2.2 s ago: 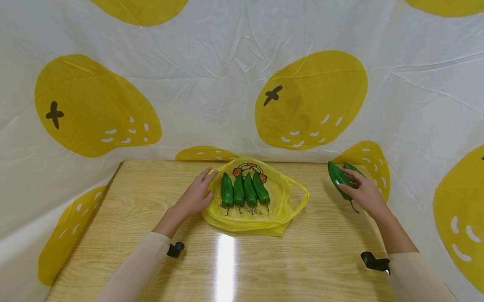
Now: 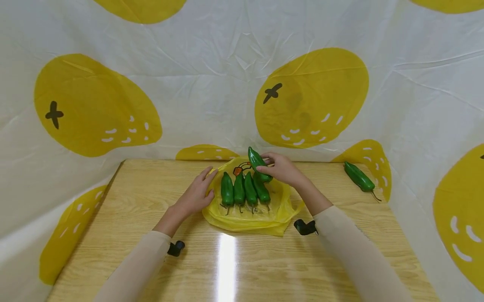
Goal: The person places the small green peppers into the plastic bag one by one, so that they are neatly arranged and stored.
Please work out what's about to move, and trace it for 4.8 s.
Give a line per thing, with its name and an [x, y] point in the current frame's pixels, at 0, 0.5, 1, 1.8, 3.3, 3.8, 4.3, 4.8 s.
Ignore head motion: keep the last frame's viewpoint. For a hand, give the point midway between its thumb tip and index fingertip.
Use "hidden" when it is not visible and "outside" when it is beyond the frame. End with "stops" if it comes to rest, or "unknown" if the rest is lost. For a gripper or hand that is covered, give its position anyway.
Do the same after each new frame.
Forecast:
small green pepper: [259, 164] [246, 174] [238, 181] [235, 184] stops
right hand: [263, 162] [250, 172] [242, 178] [240, 179] [238, 180] [240, 179] [240, 178] [243, 175]

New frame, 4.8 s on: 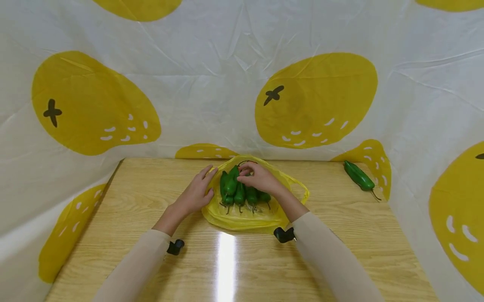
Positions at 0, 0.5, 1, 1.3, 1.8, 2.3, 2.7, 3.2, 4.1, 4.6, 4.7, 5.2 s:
right hand: [242, 174] [257, 168] [285, 167] [307, 164] [343, 160] [362, 163] [367, 171] [367, 173] [365, 178] [368, 179] stops

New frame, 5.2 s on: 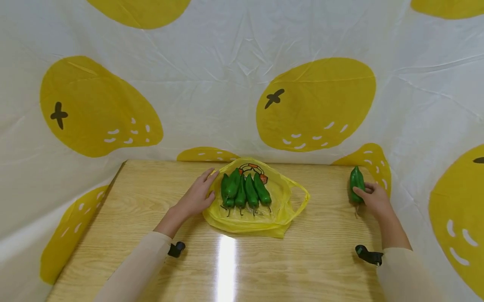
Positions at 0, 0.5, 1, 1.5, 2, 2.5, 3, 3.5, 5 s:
small green pepper: [356, 185] [349, 183] [338, 177] [322, 169] [297, 164] [275, 168] [257, 177] [251, 182] [247, 186]
right hand: [367, 185] [357, 183] [346, 177] [329, 168] [304, 163] [280, 168] [264, 175] [258, 185] [254, 183]

